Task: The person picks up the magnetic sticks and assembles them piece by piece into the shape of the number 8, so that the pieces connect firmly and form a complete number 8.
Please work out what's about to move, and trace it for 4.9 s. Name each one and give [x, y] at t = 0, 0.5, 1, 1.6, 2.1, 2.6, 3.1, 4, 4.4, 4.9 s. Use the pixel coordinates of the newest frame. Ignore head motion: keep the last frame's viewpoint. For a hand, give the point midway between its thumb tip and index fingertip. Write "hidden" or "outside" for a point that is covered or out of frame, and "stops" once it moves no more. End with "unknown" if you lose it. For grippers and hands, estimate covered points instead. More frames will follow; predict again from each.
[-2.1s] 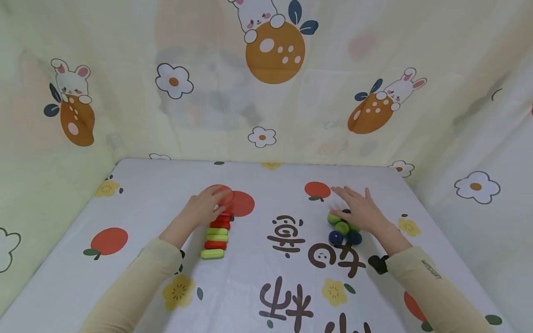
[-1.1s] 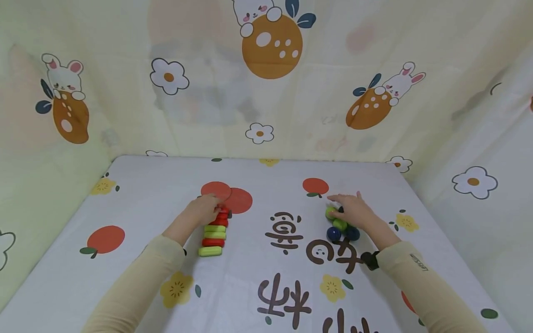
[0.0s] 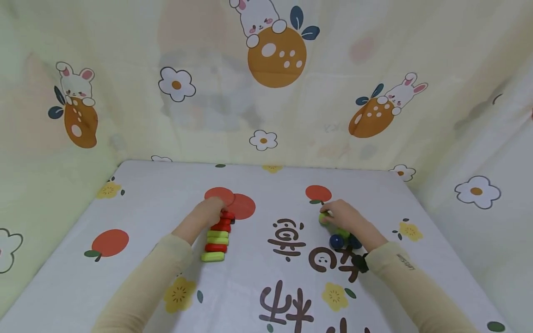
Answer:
red magnetic stick: [228, 215] [237, 213] [244, 213] [256, 212] [260, 213] [262, 213] [262, 213] [260, 213] [255, 213] [254, 212]
green magnetic ball: [324, 218] [312, 217] [301, 216] [289, 214] [279, 214] [274, 213] [275, 214] [272, 214] [265, 211] [261, 211]
left hand: [234, 214] [243, 210] [252, 209] [262, 210] [266, 210] stops
right hand: [328, 215] [317, 214] [307, 212] [296, 210] [286, 211] [281, 209] [282, 210] [289, 206] [301, 205] [316, 203]

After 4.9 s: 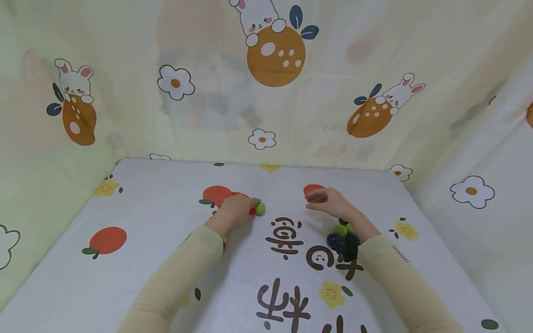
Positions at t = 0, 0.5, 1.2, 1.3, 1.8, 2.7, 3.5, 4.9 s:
red magnetic stick: [252, 211] [249, 215] [252, 219] [253, 220] [258, 222] [266, 219] [267, 216] [267, 212]
dark blue magnetic ball: [343, 221] [343, 221] [343, 221] [343, 221] [343, 221] [343, 218] [326, 213] [283, 214]
right hand: [314, 202] [329, 201] [346, 202] [347, 202] [350, 208] [347, 211] [332, 208] [293, 210]

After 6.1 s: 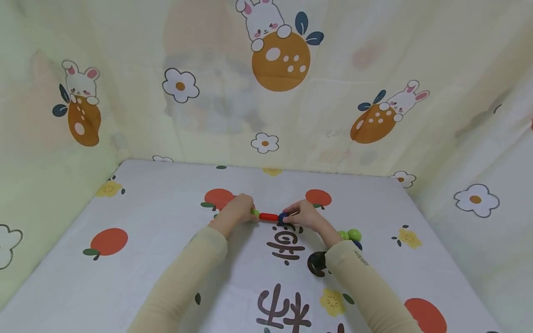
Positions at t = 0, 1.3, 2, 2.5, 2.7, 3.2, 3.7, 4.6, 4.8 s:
red magnetic stick: [212, 224] [224, 223] [232, 216] [242, 214] [243, 218] [250, 225] stops
left hand: [263, 215] [234, 223] [242, 215] [250, 216] [251, 217] [259, 221] [261, 220] stops

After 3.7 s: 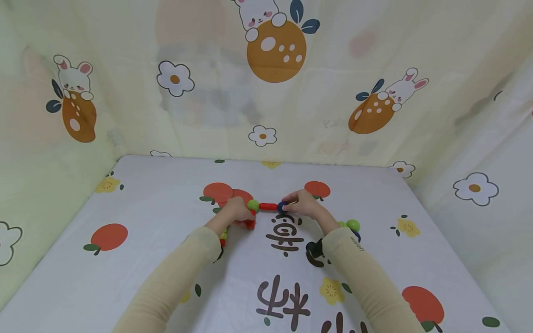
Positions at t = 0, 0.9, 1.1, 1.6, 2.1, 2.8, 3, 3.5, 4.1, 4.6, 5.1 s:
green magnetic ball: [352, 226] [352, 226] [352, 226] [352, 226] [352, 226] [352, 226] [352, 226] [352, 226] [352, 225] [343, 215] [320, 210]
left hand: [260, 213] [260, 213] [258, 210] [266, 202] stops
right hand: [291, 203] [291, 203] [291, 203] [291, 203] [294, 201] [317, 202] [326, 203] [350, 209] [355, 220] [349, 211] [326, 206]

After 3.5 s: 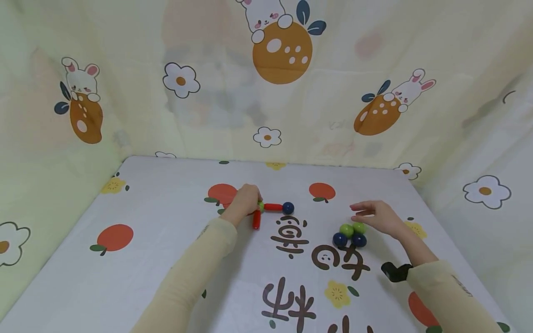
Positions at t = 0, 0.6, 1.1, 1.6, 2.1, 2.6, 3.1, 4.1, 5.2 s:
green magnetic ball: [358, 228] [358, 228] [349, 217] [325, 212] [308, 216] [295, 223] [277, 231] [258, 232] [257, 234]
right hand: [357, 211] [361, 223] [354, 213] [332, 208] [315, 212] [303, 220] [286, 227] [267, 229] [272, 222]

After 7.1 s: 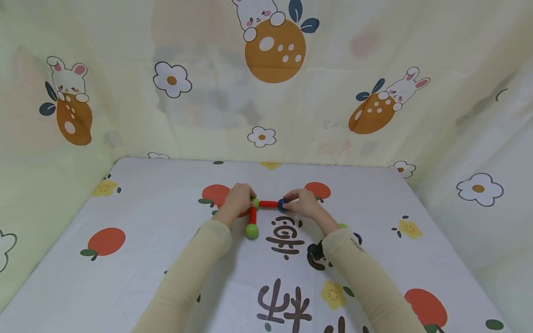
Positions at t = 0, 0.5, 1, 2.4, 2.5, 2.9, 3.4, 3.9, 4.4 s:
red magnetic stick: hidden hidden [219, 225] [220, 224] [220, 225] [225, 215] [255, 218] [270, 230] [269, 232]
left hand: [265, 200] [265, 200] [248, 201] [225, 222] [225, 222] [230, 214] [260, 217] [275, 227] [274, 229]

